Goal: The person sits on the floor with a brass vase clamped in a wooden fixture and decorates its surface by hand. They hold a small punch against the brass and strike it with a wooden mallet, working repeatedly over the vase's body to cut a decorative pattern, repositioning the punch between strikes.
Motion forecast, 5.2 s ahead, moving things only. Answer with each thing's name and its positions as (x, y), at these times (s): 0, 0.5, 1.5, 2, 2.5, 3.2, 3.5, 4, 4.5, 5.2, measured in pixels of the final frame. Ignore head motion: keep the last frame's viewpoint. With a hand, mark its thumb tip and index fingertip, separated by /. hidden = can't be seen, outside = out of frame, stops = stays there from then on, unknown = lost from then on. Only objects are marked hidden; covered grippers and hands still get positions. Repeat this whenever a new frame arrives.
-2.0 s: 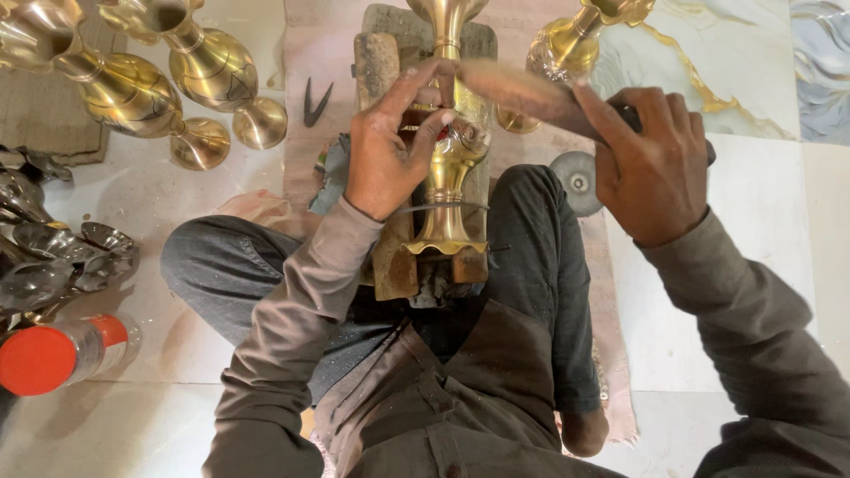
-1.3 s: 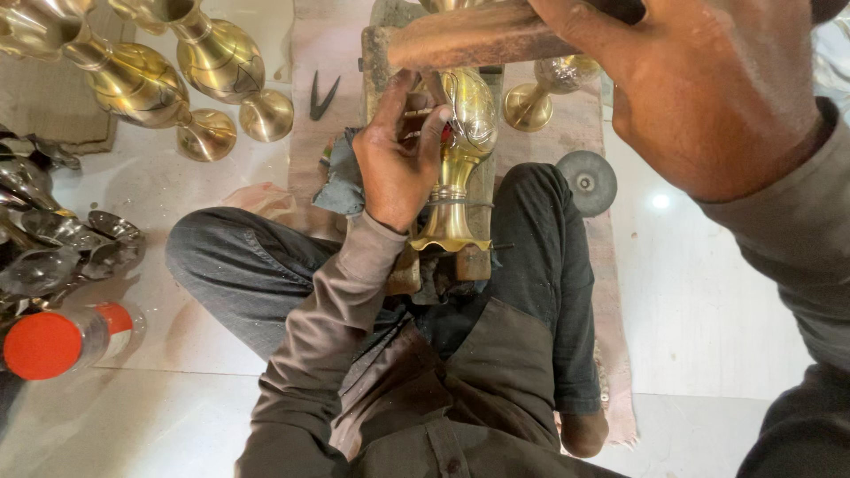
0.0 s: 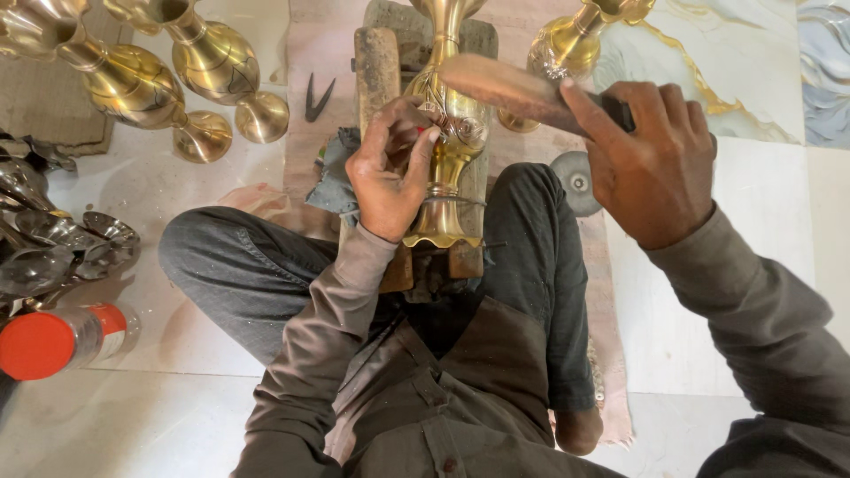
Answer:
wooden mallet stick: (568, 106) (588, 83) (553, 114) (546, 120) (603, 88) (591, 94) (600, 93) (613, 105) (577, 103) (573, 122)
small metal punch: (418, 117) hidden hidden hidden hidden (440, 128) (444, 124) (452, 128) (460, 132) hidden
left hand: (434, 129)/(411, 92) (435, 134)/(420, 113) (427, 158)/(424, 138) (434, 159)/(433, 136) (438, 140)/(432, 121) (452, 133)/(450, 109) (452, 136)/(446, 110) (453, 137)/(456, 113) (452, 145)/(456, 126) (445, 148)/(446, 126)
right hand: (595, 131)/(573, 97) (595, 97)/(537, 70) (495, 138)/(478, 82) (511, 144)/(475, 101) (594, 101)/(536, 67) (625, 105)/(585, 74) (635, 103)/(593, 73) (630, 119)/(599, 84) (638, 129)/(602, 88) (619, 123)/(576, 99)

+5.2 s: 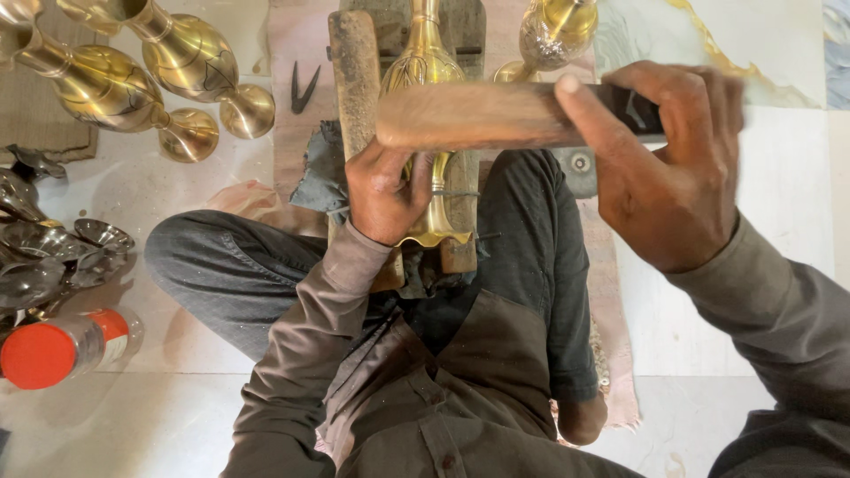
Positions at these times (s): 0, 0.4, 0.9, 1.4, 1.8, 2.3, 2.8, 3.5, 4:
wooden mallet stick: (558, 114) (556, 120) (571, 128) (581, 152) (566, 137) (534, 221) (512, 210) (461, 232) (586, 141)
small metal punch: hidden hidden hidden hidden (372, 138) (349, 164) (359, 154) (354, 159) (389, 97)
engraved brass vase: (425, 77) (425, 77) (425, 77) (425, 77) (425, 77) (425, 77) (417, 108) (410, 110) (424, 112)
left hand: (429, 143)/(428, 122) (429, 148)/(426, 129) (433, 157)/(435, 136) (442, 168)/(441, 139) (388, 139)/(374, 134) (357, 168)/(332, 155) (377, 150)/(359, 140) (367, 156)/(351, 146) (406, 115)/(387, 94)
right hand: (608, 113)/(559, 90) (599, 115)/(552, 94) (594, 124)/(552, 110) (598, 147)/(564, 142) (606, 158)/(582, 123) (486, 248)/(497, 233) (467, 237)/(480, 226) (445, 237)/(461, 221) (561, 191)/(569, 144)

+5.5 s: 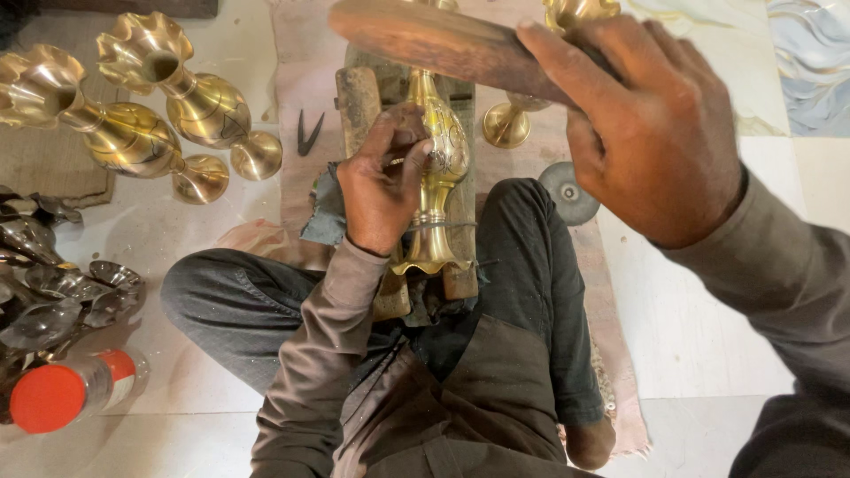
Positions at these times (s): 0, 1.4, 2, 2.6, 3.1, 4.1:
wooden mallet stick: (511, 60) (564, 106) (528, 168) (536, 197) (584, 205) (595, 184)
small metal punch: (413, 130) (428, 130) (452, 118) (482, 141) (483, 155) (481, 138)
left hand: (426, 147)/(407, 107) (437, 149)/(422, 106) (440, 140)/(457, 93) (454, 150)/(497, 112) (449, 152)/(500, 132) (457, 158)/(489, 119)
right hand: (593, 85)/(537, 47) (607, 122)/(564, 83) (539, 213)/(545, 163) (544, 241)/(557, 194) (571, 235)/(610, 197) (581, 229)/(608, 183)

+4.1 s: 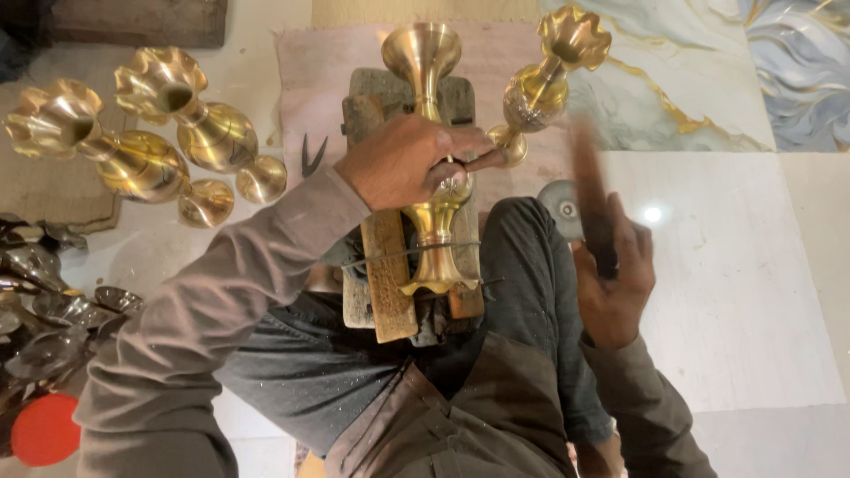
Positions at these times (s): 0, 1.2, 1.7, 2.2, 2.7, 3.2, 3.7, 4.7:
wooden mallet stick: (594, 202) (567, 200) (577, 196) (597, 189) (546, 195) (552, 198) (591, 229) (490, 303)
small metal punch: (483, 161) (474, 166) (475, 169) (471, 172) (466, 177) (466, 181) (461, 194) (394, 199)
left hand: (460, 180)/(490, 143) (459, 182)/(487, 145) (453, 182)/(482, 143) (451, 183)/(481, 147) (451, 188)/(481, 155) (446, 188)/(476, 159) (440, 193)/(473, 177) (406, 210)/(391, 190)
right hand: (582, 245)/(606, 201) (582, 243)/(601, 197) (578, 242)/(599, 196) (573, 239)/(601, 190) (566, 242)/(582, 201) (569, 244)/(586, 199) (568, 248)/(592, 210) (483, 298)/(498, 280)

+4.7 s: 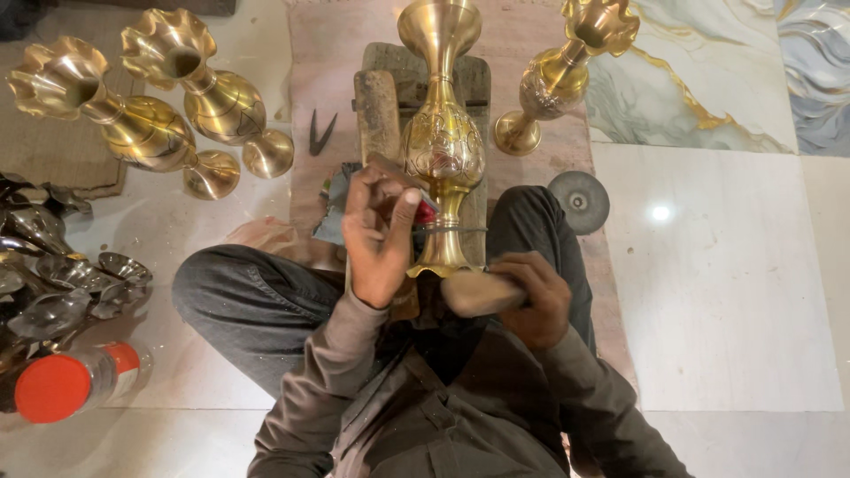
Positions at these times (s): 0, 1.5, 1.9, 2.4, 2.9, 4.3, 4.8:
wooden mallet stick: (494, 292) (437, 306) (547, 209) (523, 230) (562, 213) (569, 115) (578, 138)
small metal punch: (402, 181) (397, 200) (425, 151) (495, 163) (489, 170) (450, 131) (469, 138)
left hand: (414, 192)/(400, 171) (409, 208)/(394, 189) (436, 156)/(437, 112) (469, 170)/(509, 149) (466, 175)/(511, 161) (447, 154)/(442, 107) (452, 161)/(466, 118)
right hand: (488, 286)/(504, 269) (478, 288)/(474, 268) (527, 255)/(546, 224) (527, 272)/(548, 221) (569, 254)/(601, 219) (610, 136)/(576, 85) (609, 184)/(603, 123)

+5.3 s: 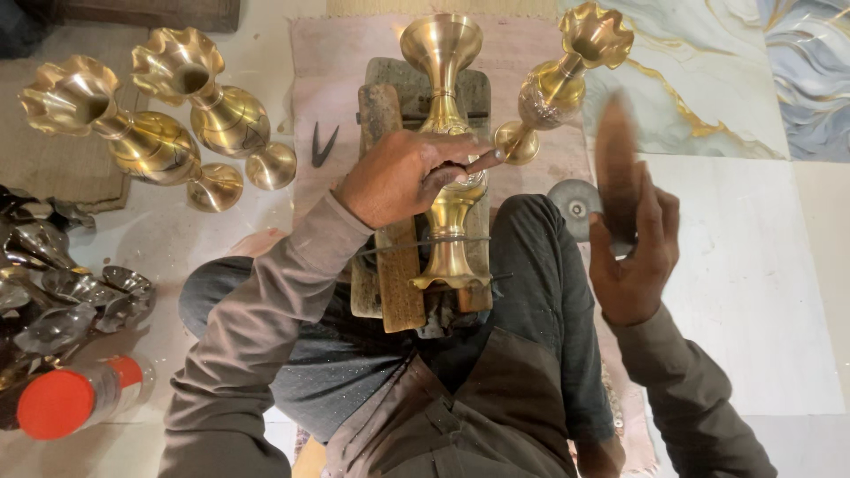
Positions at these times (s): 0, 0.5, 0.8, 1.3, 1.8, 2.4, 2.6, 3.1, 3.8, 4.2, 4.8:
wooden mallet stick: (618, 179) (550, 172) (566, 143) (524, 89) (569, 86) (524, 74) (548, 78) (529, 87) (519, 83) (531, 109) (561, 123)
small metal punch: (482, 162) (423, 159) (420, 161) (417, 159) (418, 158) (428, 151) (423, 153) (426, 147) (434, 148) (434, 157) (429, 174)
left hand: (464, 173)/(487, 139) (435, 170)/(416, 140) (435, 174)/(409, 144) (434, 175)/(405, 144) (438, 172)/(406, 141) (443, 169)/(423, 128) (438, 169)/(416, 128) (443, 167)/(426, 135) (447, 172)/(424, 127) (445, 174)/(425, 136) (446, 179)/(433, 164)
right hand: (602, 218)/(617, 175) (581, 206)/(567, 160) (587, 149)/(560, 123) (561, 100)/(513, 71) (564, 96)/(513, 70) (597, 89)/(545, 51) (605, 96)/(563, 57) (571, 91)/(518, 69) (579, 98)/(528, 65) (580, 114)/(527, 90) (575, 132)/(526, 105)

